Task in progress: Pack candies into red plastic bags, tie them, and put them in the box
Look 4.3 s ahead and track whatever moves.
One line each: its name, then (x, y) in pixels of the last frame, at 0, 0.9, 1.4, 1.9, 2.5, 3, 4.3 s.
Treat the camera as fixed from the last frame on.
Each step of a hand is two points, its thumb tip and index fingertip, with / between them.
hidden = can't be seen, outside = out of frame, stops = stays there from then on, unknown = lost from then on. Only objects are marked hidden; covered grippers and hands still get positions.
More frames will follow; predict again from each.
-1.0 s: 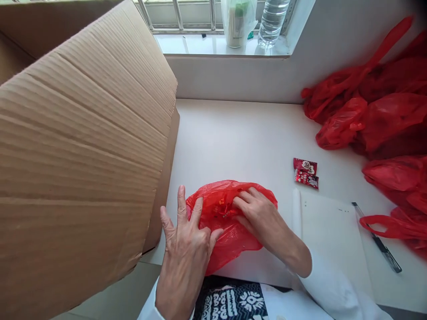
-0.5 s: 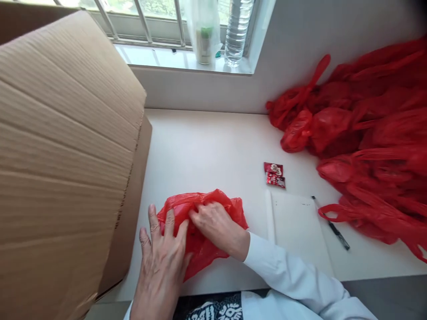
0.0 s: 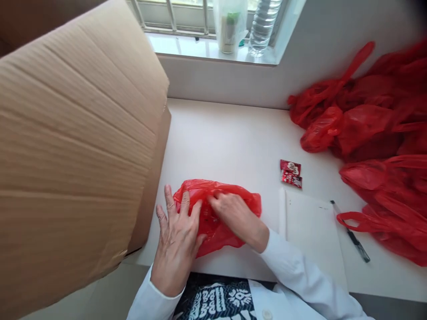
red plastic bag of candies: (215, 218) (222, 215) (220, 230) (223, 232) (221, 224) stops
dark red candy packet with white heart: (290, 167) (290, 167) (287, 170) (286, 175) (285, 181) stops
red patterned candy packet: (292, 180) (290, 177) (288, 176) (290, 175) (293, 172) hidden (216, 217)
left hand: (196, 227)/(201, 204) (205, 221)/(217, 212) (188, 242)/(193, 213) (200, 239)/(209, 198) (197, 229)/(213, 208) (196, 232)/(209, 210) (185, 232)/(203, 204)
right hand: (216, 206)/(210, 208) (294, 172)/(296, 171) (287, 176)/(292, 176) unknown

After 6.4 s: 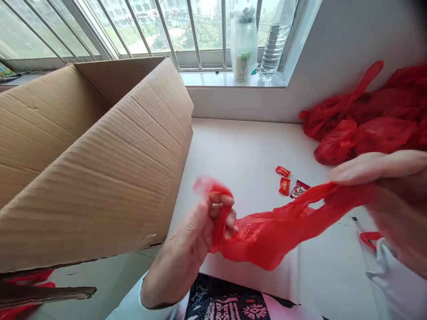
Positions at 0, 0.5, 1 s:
red plastic bag of candies: (264, 236) (249, 249) (248, 222)
left hand: (212, 206)/(236, 206) (240, 214)/(250, 226) (237, 251)/(225, 245)

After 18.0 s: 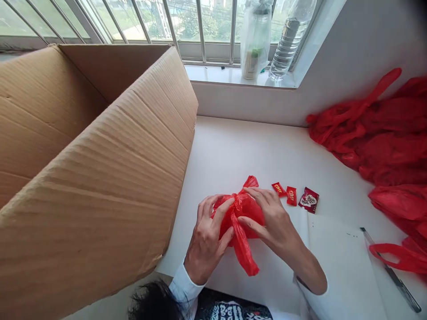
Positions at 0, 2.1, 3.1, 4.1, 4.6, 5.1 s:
red plastic bag of candies: (239, 218) (260, 226) (253, 234) (251, 218) (253, 218) (252, 225)
dark red candy packet with white heart: (309, 200) (309, 200) (309, 200) (309, 200) (309, 200) (357, 214)
left hand: (228, 223)/(234, 200) (237, 247)/(244, 253) (233, 249)/(225, 257) (228, 216)/(235, 209) (226, 237)/(240, 232) (207, 248)/(230, 236)
right hand: (244, 215)/(243, 193) (312, 252)/(292, 255) (284, 238)/(292, 252) (274, 225)/(261, 213) (324, 193)/(330, 189) (345, 222)/(346, 191)

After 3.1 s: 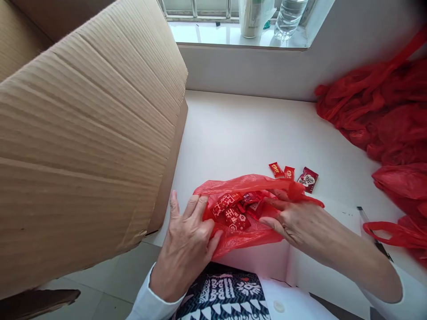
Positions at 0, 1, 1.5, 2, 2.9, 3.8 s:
red plastic bag of candies: (240, 213) (241, 197) (241, 198) (238, 204) (232, 214) (225, 212)
dark red candy packet with white heart: (308, 180) (308, 180) (308, 180) (355, 192) hidden hidden
left hand: (218, 227)/(210, 235) (216, 196)/(224, 190) (211, 216)/(226, 211) (189, 226)/(213, 216) (177, 253)/(192, 243) (188, 255)/(182, 247)
right hand: (272, 216)/(278, 229) (264, 204)/(252, 192) (319, 172)/(326, 169) (337, 201)/(344, 167) (288, 193)/(283, 169) (218, 200)/(215, 202)

